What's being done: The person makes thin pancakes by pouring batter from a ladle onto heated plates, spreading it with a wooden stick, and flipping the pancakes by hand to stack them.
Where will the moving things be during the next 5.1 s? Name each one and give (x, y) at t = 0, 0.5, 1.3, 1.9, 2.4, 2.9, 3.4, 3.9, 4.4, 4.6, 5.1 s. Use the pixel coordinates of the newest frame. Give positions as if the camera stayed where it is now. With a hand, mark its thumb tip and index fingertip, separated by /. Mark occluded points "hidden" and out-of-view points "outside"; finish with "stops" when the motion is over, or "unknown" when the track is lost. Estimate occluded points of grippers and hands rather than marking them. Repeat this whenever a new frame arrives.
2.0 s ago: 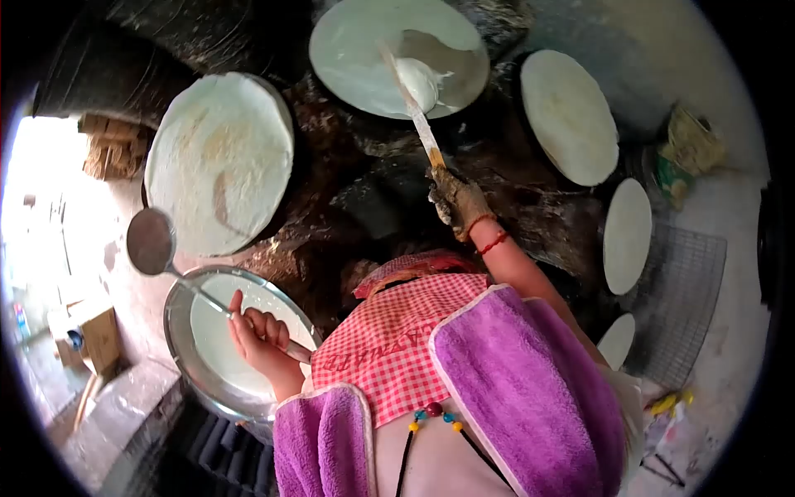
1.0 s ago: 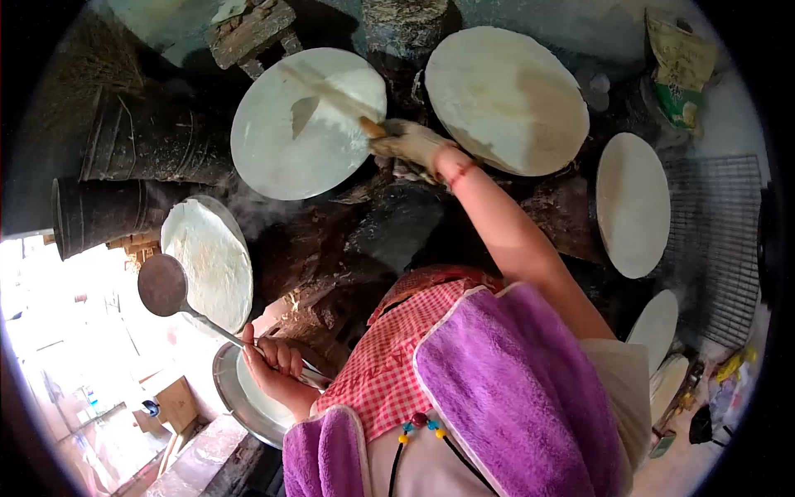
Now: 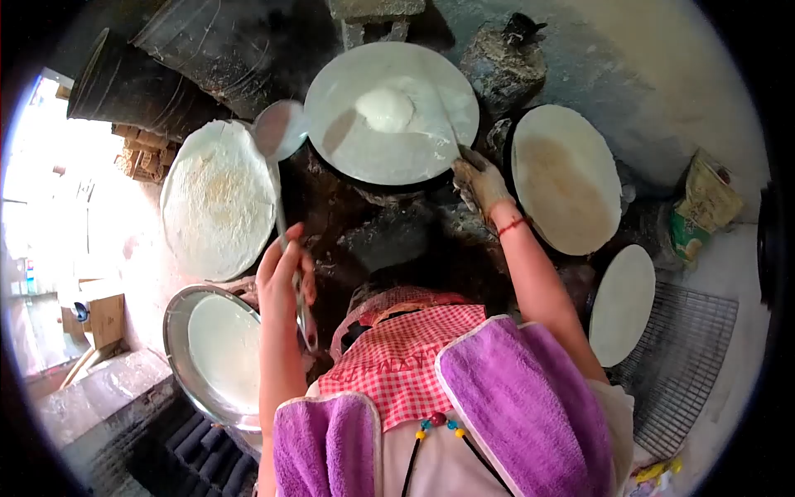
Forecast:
metal ladle: (272, 164) (301, 203) (193, 210) (199, 373) (197, 352) (556, 204) (573, 160) (568, 145) (582, 159) (612, 145) (558, 149)
flat wooden stick: (446, 117) (396, 170) (344, 144) (269, 193) (309, 236) (571, 237) (581, 203) (565, 207) (557, 220) (610, 226) (573, 204)
thin round pancake: (565, 179) (565, 179) (565, 179) (565, 179) (565, 179) (565, 179) (565, 179) (577, 182) (580, 181) (585, 184) (574, 177)
left hand: (291, 243)/(298, 229) (321, 234)/(332, 228) (190, 309)/(215, 267) (213, 416)/(217, 396) (215, 397)/(216, 376) (497, 244)/(530, 241) (554, 174)/(570, 179) (547, 158)/(564, 165) (557, 162)/(576, 173) (575, 161)/(594, 171) (514, 190)/(538, 185)
right hand: (455, 164)/(451, 155) (414, 220)/(411, 212) (412, 177)/(400, 159) (324, 235)/(317, 213) (364, 290)/(357, 265) (548, 308)/(551, 293) (573, 262)/(576, 247) (564, 260)/(567, 246) (560, 289)/(564, 273) (591, 300)/(600, 281) (569, 269)/(570, 252)

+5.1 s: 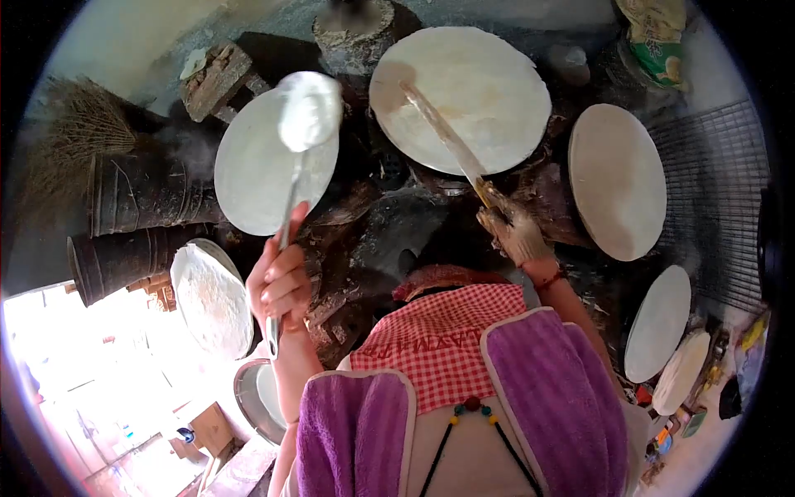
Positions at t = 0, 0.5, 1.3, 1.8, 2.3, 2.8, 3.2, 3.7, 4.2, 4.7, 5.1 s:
metal ladle: (301, 154) (241, 255) (505, 147) (482, 133) (479, 131) (425, 212) (287, 336) (236, 427) (262, 438) (216, 399) (204, 362)
flat wooden stick: (450, 139) (392, 95) (516, 192) (511, 161) (536, 175) (526, 145) (466, 148) (222, 281) (211, 279) (209, 282) (218, 313)
left hand: (268, 242)/(304, 206) (233, 305)/(248, 283) (447, 179)/(488, 179) (456, 167)/(487, 158) (433, 173)/(482, 163) (390, 284)/(424, 260) (286, 399)/(304, 371) (261, 453)/(258, 436) (289, 460)/(282, 444) (240, 424)/(234, 406) (217, 362)/(217, 354)
right hand: (488, 210)/(485, 189) (433, 140)/(433, 133) (533, 257)/(522, 250) (523, 228)/(528, 208) (552, 248)/(549, 224) (548, 220)/(541, 204) (500, 222)/(499, 203) (283, 315)/(278, 300) (246, 278)/(236, 267) (244, 283)/(232, 274) (254, 314)/(247, 302)

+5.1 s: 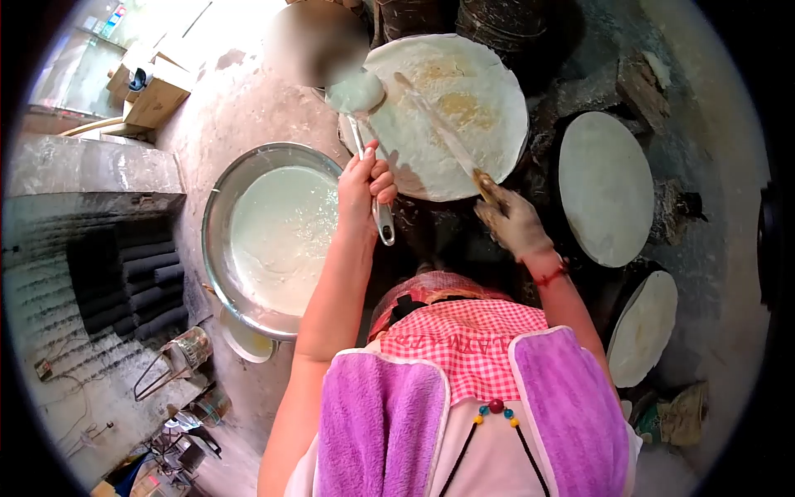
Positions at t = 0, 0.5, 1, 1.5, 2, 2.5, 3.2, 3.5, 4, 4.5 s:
metal ladle: (353, 119) (327, 135) (435, 63) (436, 78) (398, 76) (282, 210) (256, 238) (259, 243) (253, 250) (239, 260)
flat wooden stick: (446, 133) (400, 136) (499, 117) (494, 120) (499, 54) (477, 103) (408, 142) (365, 122) (435, 145) (357, 134)
left hand: (368, 150)/(378, 143) (318, 168)/(343, 152) (408, 94)/(444, 87) (425, 103)/(446, 97) (362, 114)/(397, 112) (264, 270)/(288, 252) (248, 298)/(267, 278) (252, 302)/(271, 282) (245, 306)/(265, 287) (224, 322)/(245, 302)
right hand: (482, 210)/(482, 185) (456, 192)/(447, 170) (514, 199)/(516, 179) (524, 181)/(518, 158) (534, 188)/(540, 161) (499, 173)/(500, 155) (456, 212)/(452, 181) (417, 174)/(409, 151) (432, 240)/(430, 226) (374, 217)/(374, 198)

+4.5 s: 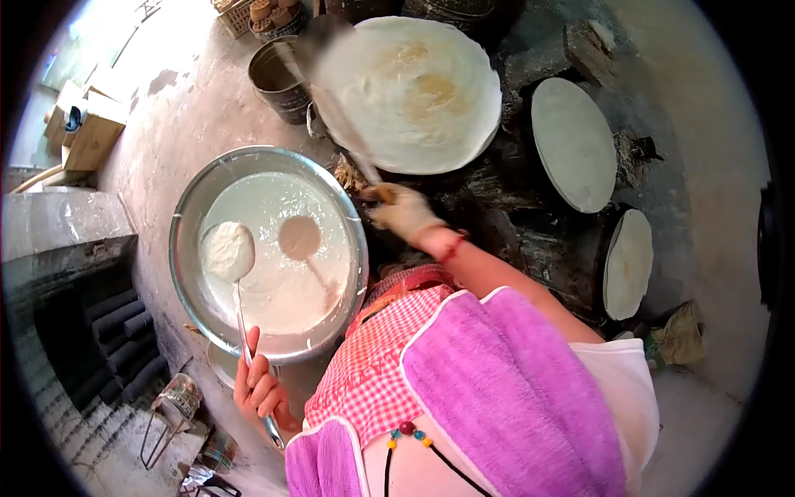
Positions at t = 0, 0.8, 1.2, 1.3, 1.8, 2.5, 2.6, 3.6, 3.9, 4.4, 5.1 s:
metal ladle: (236, 283) (283, 234) (332, 259) (330, 270) (322, 281) (314, 287) (316, 285) (459, 189) (483, 173) (448, 194) (350, 281)
flat wooden stick: (338, 122) (464, 132) (466, 140) (475, 165) (481, 183) (469, 143) (469, 145) (518, 189) (515, 178) (473, 190) (494, 162)
thin round pancake: (407, 96) (436, 95) stops
left hand: (238, 362)/(255, 331) (286, 351)/(302, 307) (319, 344)/(345, 304) (318, 347)/(345, 312) (302, 359)/(330, 327) (296, 361)/(320, 331) (298, 358)/(321, 330) (434, 232)/(467, 220) (485, 207)/(491, 197) (443, 237)/(462, 219) (340, 338)/(361, 315)
right hand: (370, 206)/(365, 187) (499, 202)/(496, 179) (502, 204)/(495, 184) (511, 237)/(503, 213) (499, 244)/(486, 238) (479, 213)/(482, 189) (476, 214)/(478, 189) (524, 273)/(529, 250) (536, 244)/(533, 225) (515, 242)/(510, 223) (524, 244)/(521, 223)

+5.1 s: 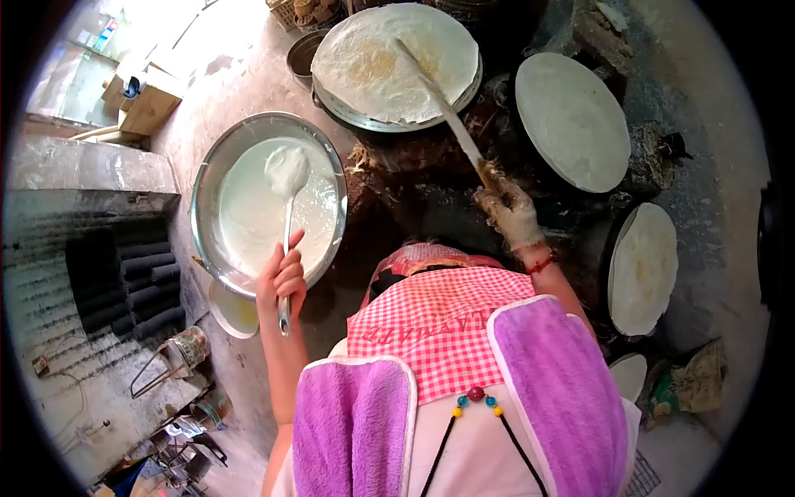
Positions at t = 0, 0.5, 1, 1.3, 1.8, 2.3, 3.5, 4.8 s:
metal ladle: (291, 199) (267, 232) (277, 205) (401, 163) (658, 220) (702, 188) (580, 418) (578, 491)
flat wooden stick: (447, 112) (433, 115) (440, 178) (578, 257) (661, 386) (680, 342) outside outside
thin round pancake: (645, 268) (645, 268) (645, 268) (645, 268) (645, 268) (641, 269) outside outside
left hand: (274, 248)/(296, 232) (256, 282)/(274, 266) (257, 266)/(278, 251) (344, 212)/(369, 206) (626, 234)/(628, 235) (674, 228)/(665, 219) (576, 409)/(562, 413) (582, 496)/(566, 495)
right hand: (485, 198)/(485, 178) (468, 175)/(471, 154) (484, 253)/(486, 229) (542, 322)/(546, 311) (636, 366)/(632, 353) (653, 322)/(645, 329) outside outside/(444, 495)

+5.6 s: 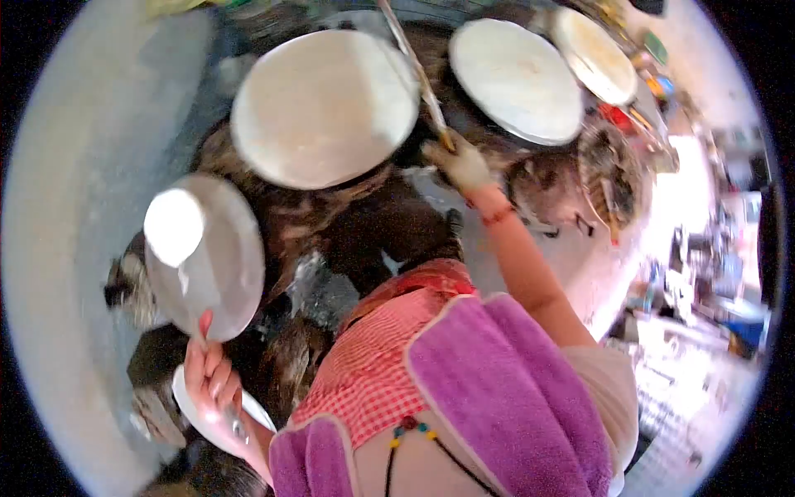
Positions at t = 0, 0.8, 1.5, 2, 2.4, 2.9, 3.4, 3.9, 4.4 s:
metal ladle: (183, 272) (192, 204) (202, 373) (219, 454) (221, 464) (242, 479) (239, 492) (219, 466) (199, 339)
flat wooden stick: (417, 71) (262, 184) (204, 200) (206, 184) (203, 179) (195, 221) (196, 253) (209, 244) (225, 192)
left hand: (192, 341)/(204, 314) (204, 236)/(212, 225) (236, 386)/(231, 373) (256, 433)/(247, 428) (256, 433)/(246, 430) (284, 447)/(273, 444) (275, 457)/(264, 456) (257, 438)/(249, 436) (259, 364)/(236, 363)
right hand: (423, 151)/(437, 129) (311, 226)/(306, 203) (252, 219)/(251, 203) (243, 206)/(244, 197) (238, 203)/(234, 195) (244, 211)/(252, 209) (239, 230)/(235, 226) (243, 201)/(230, 198) (270, 181)/(258, 173)

